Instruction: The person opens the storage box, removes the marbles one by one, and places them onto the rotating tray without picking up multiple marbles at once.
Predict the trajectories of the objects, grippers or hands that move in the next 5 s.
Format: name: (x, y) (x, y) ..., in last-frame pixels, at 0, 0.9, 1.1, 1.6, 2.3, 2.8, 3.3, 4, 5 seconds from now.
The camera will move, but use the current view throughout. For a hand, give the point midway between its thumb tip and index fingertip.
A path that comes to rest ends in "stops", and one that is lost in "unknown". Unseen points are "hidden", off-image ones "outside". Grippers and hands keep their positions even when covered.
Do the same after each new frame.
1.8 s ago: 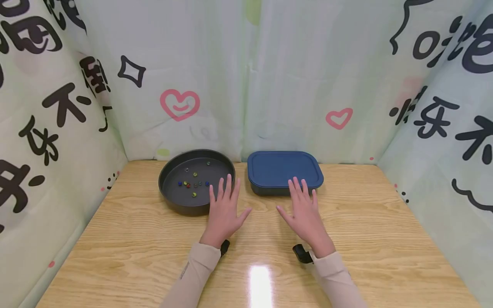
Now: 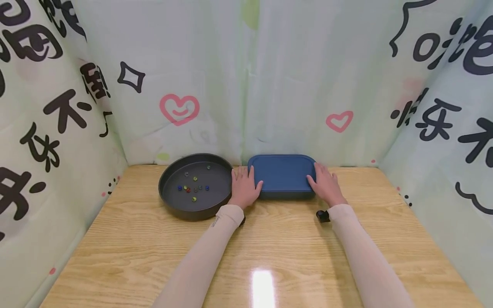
blue rectangular storage box: (283, 191) (283, 196) (284, 199) (284, 208) (285, 209) (287, 208) (288, 210) (285, 216) (292, 217)
blue box lid: (283, 172) (283, 178) (283, 182) (283, 190) (283, 193) (286, 193) (287, 196) (285, 203) (291, 203)
right hand: (316, 168) (323, 176) (323, 179) (323, 187) (323, 184) (317, 187) (312, 196) (311, 186) (310, 181)

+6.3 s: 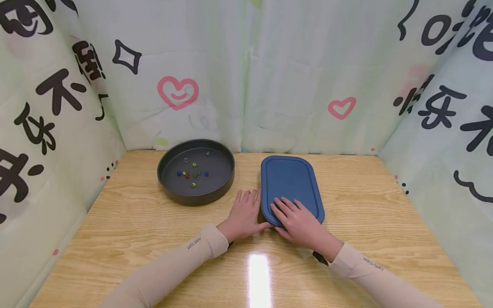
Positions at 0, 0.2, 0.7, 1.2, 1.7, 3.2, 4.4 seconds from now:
blue box lid: (291, 189) (291, 189) (291, 189) (291, 189) (292, 188) (293, 187) (299, 164)
right hand: (278, 216) (280, 217) (280, 217) (279, 216) (278, 215) (282, 213) (318, 168)

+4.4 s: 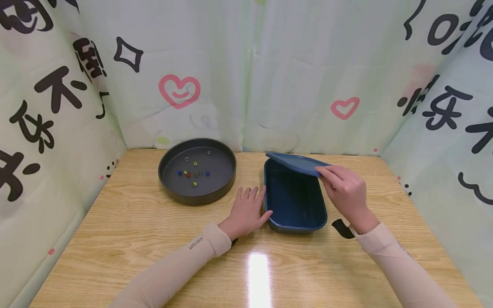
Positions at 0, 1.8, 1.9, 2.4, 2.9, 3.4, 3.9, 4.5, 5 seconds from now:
blue box lid: (302, 165) (370, 178) (368, 179) (363, 184) (360, 186) stops
right hand: (322, 169) (409, 163) (410, 165) (407, 175) (405, 180) (407, 178) (368, 162) (318, 185) (312, 185)

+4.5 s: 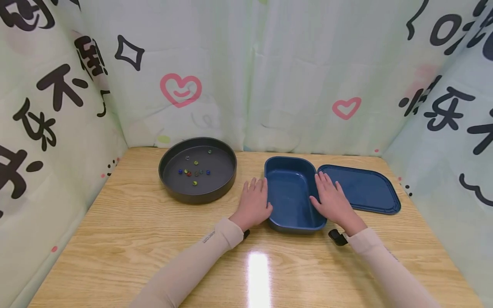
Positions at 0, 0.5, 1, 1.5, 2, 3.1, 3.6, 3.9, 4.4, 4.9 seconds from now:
blue rectangular storage box: (293, 193) (287, 194) (281, 194) (277, 195) (272, 195) stops
left hand: (274, 189) (266, 190) (260, 190) (257, 191) (252, 192) (251, 192) (248, 185) (234, 170) (206, 136) (204, 131)
right hand: (318, 185) (313, 185) (309, 184) (306, 185) (301, 186) (295, 188) unknown

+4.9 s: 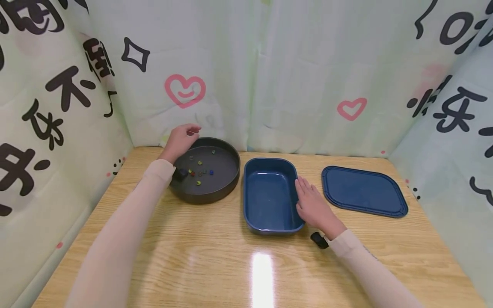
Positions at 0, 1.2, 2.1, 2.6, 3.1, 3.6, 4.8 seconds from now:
blue glass marble: (211, 172) (211, 172) (213, 173) (213, 172) (213, 172) (217, 161) (249, 150)
left hand: (208, 132) (221, 160) (220, 172) (222, 173) (221, 173) (226, 163) (258, 151)

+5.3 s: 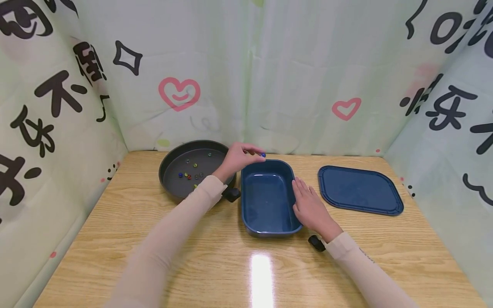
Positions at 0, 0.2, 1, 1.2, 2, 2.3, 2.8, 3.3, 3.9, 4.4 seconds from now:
blue glass marble: (263, 155) (271, 156) (276, 165) (276, 169) (272, 179) (270, 185) (268, 188) hidden hidden (253, 186)
left hand: (271, 156) (279, 157) (283, 166) (284, 169) (280, 179) (278, 185) (277, 187) (281, 179) (283, 164) (276, 159)

